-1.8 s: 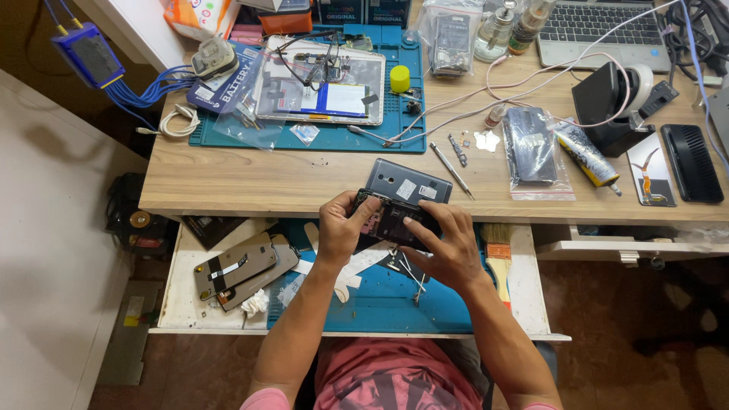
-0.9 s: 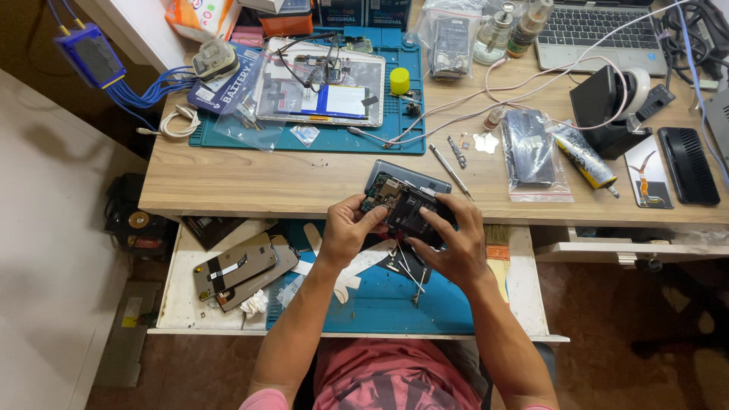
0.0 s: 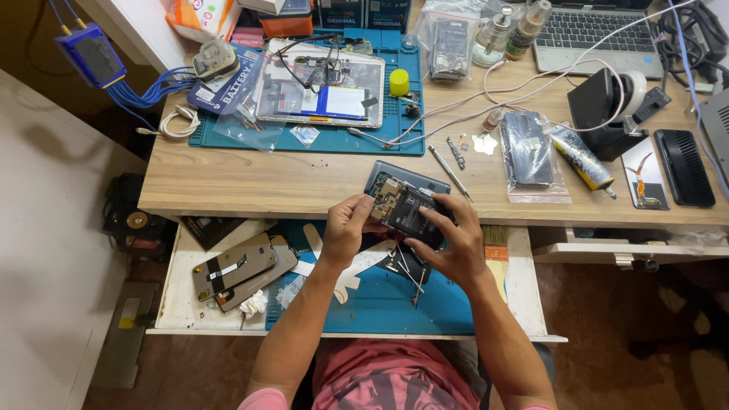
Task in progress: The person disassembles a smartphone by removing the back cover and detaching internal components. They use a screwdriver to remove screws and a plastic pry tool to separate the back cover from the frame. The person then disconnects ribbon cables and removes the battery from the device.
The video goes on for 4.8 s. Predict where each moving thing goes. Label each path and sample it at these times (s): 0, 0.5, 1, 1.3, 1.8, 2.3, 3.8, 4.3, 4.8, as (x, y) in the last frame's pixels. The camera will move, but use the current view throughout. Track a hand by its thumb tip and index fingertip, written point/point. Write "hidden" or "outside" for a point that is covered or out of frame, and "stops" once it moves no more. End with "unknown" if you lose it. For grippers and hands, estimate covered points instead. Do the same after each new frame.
black smartphone with exposed internals: (408, 210) (417, 206) (422, 201) (422, 202) (422, 203) (399, 225) (419, 241) (421, 234) (415, 228)
left hand: (368, 197)/(384, 202) (350, 203)/(388, 182) (343, 203)/(388, 184) (339, 201)/(387, 184) (349, 203)/(390, 183) (414, 256)/(399, 188) (403, 246)/(429, 232) (414, 249)/(425, 210) (426, 255)/(411, 208)
right hand: (409, 236)/(421, 206) (439, 224)/(422, 206) (462, 208)/(413, 214) (460, 207)/(412, 216) (453, 215)/(417, 209) (401, 250)/(416, 212) (516, 228)/(458, 261) (533, 225)/(451, 260) (539, 225)/(457, 255)

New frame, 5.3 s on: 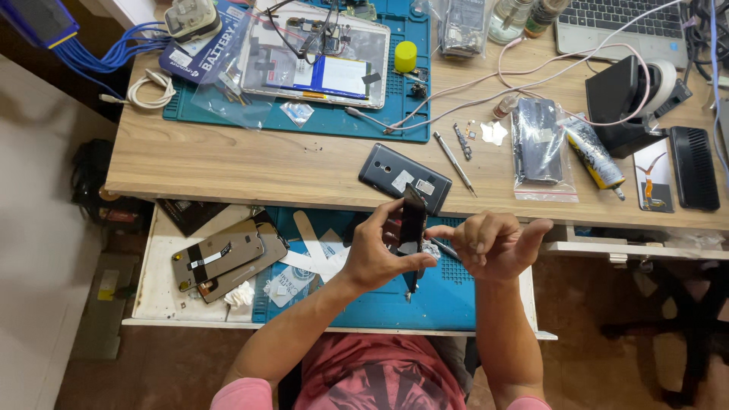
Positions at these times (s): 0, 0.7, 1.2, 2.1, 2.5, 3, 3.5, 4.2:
black smartphone with exposed internals: (412, 233) (420, 253) (423, 251) (421, 252) (423, 254) (424, 253) (429, 255) (407, 240)
left hand: (434, 261)/(409, 199) (400, 259)/(434, 229) (406, 258)/(437, 213) (416, 273)/(431, 208) (410, 268)/(433, 211) (422, 275)/(433, 207) (427, 281)/(436, 211) (380, 241)/(432, 206)
right hand: (552, 225)/(482, 258) (598, 274)/(476, 296) (598, 296)/(470, 303) (578, 306)/(467, 305) (549, 313)/(460, 300) (536, 350)/(442, 316) (536, 345)/(450, 318) (464, 181)/(468, 169)

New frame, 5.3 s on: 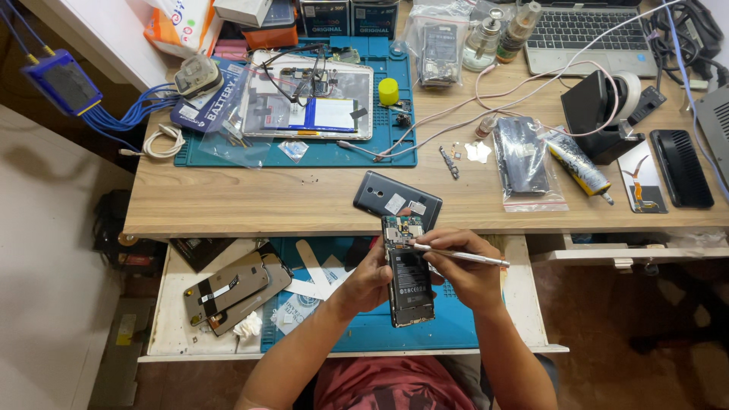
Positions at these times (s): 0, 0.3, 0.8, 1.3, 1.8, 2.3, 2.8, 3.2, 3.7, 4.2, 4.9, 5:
black smartphone with exposed internals: (408, 271) (408, 270) (409, 270) (409, 272) (398, 254) (354, 227) (337, 222) (339, 219) (344, 221) (354, 229) (360, 240) (360, 241)
silver pen-shaped pry tool: (458, 254) (454, 259) (451, 261) (453, 263) (494, 238) (473, 229) (445, 170) (450, 181) stops
precision screwdriver with red cap: (446, 271) (446, 271) (446, 271) (446, 271) (446, 271) (446, 271) (446, 271) (446, 271) (440, 263) (457, 269) (395, 279) (394, 277)
left hand: (387, 279)/(407, 212) (386, 277)/(405, 212) (387, 272)/(405, 211) (385, 279)/(409, 212) (389, 266)/(383, 202) (373, 245)/(331, 201) (353, 230)/(312, 200) (351, 224)/(313, 199) (356, 227)/(319, 202) (380, 248)/(328, 207) (383, 270)/(344, 217) (384, 271)/(342, 219)
right hand: (422, 255)/(433, 246) (417, 259)/(428, 251) (416, 255)/(428, 250) (418, 257)/(429, 253) (468, 223)/(467, 223) (458, 219)/(452, 211) (441, 187)/(462, 193) (435, 207)/(440, 206) (451, 276)/(450, 266) (454, 274)/(482, 236) (409, 285)/(427, 277) (408, 285)/(426, 276)

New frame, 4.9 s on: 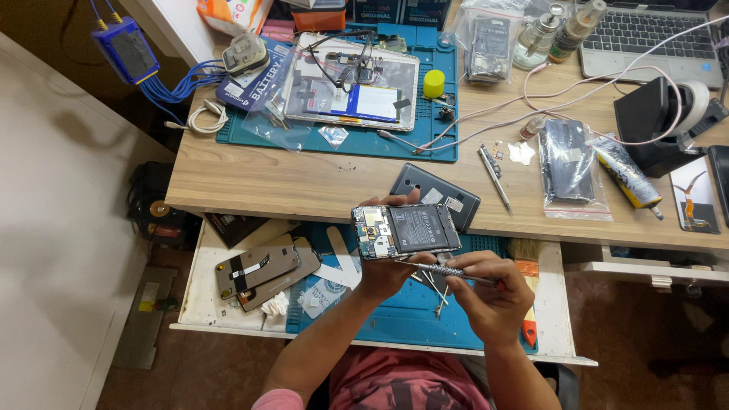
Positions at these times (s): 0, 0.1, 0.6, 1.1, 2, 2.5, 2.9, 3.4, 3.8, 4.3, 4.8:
black smartphone with exposed internals: (406, 230) (406, 230) (409, 232) (411, 234) (419, 239) (420, 238) (422, 238) (424, 238) (420, 233) (429, 214) (424, 209)
precision screwdriver with red cap: (450, 271) (449, 269) (448, 267) (452, 266) (467, 257) (447, 283) (446, 286) (440, 292) (456, 275) (473, 258) (486, 244)
left hand: (427, 262)/(390, 206) (428, 263)/(389, 208) (431, 264)/(393, 209) (445, 262)/(389, 206) (451, 270)/(400, 207) (442, 274)/(396, 206) (444, 273)/(400, 209) (440, 281)/(400, 205) (436, 259)/(400, 200) (393, 231)/(403, 189) (376, 210)/(398, 181)
right hand: (450, 281)/(470, 274) (449, 280)/(469, 273) (448, 275)/(467, 269) (452, 268)/(461, 264) (463, 264)/(460, 248) (418, 272)/(423, 271) (417, 275)/(421, 275) (411, 279)/(416, 273) (448, 265)/(458, 236) (461, 247)/(460, 234) (455, 233)/(453, 221)

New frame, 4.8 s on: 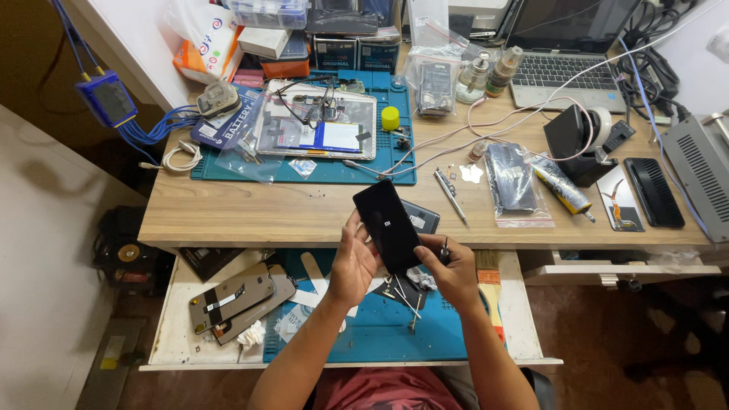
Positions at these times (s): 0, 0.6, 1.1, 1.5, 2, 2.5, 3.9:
black smartphone with exposed internals: (388, 225) (380, 230) (377, 233) (375, 234) (381, 238) (383, 240) (394, 247)
precision screwdriver with red cap: (444, 251) (418, 270) (417, 265) (455, 207) (446, 211) (439, 208) (445, 215)
left hand: (345, 228)/(364, 203) (400, 252)/(372, 205) (402, 252)/(374, 205) (399, 254)/(370, 209) (404, 258)/(374, 211) (406, 259)/(377, 211) (412, 268)/(392, 216)
right hand: (418, 245)/(415, 234) (386, 270)/(395, 243) (392, 270)/(397, 248) (455, 214)/(455, 198) (448, 214)/(445, 210) (442, 214)/(445, 213) (406, 291)/(400, 240)

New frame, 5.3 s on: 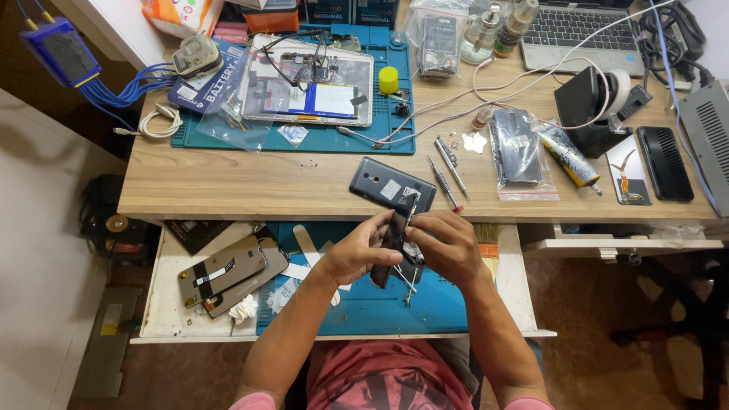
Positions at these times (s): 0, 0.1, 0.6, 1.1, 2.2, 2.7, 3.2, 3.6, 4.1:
left hand: (400, 257)/(409, 214) (400, 259)/(406, 211) (400, 268)/(398, 207) stops
right hand: (410, 232)/(407, 235) (410, 232)/(407, 235) (411, 237)/(404, 239) (409, 243)/(400, 241) stops

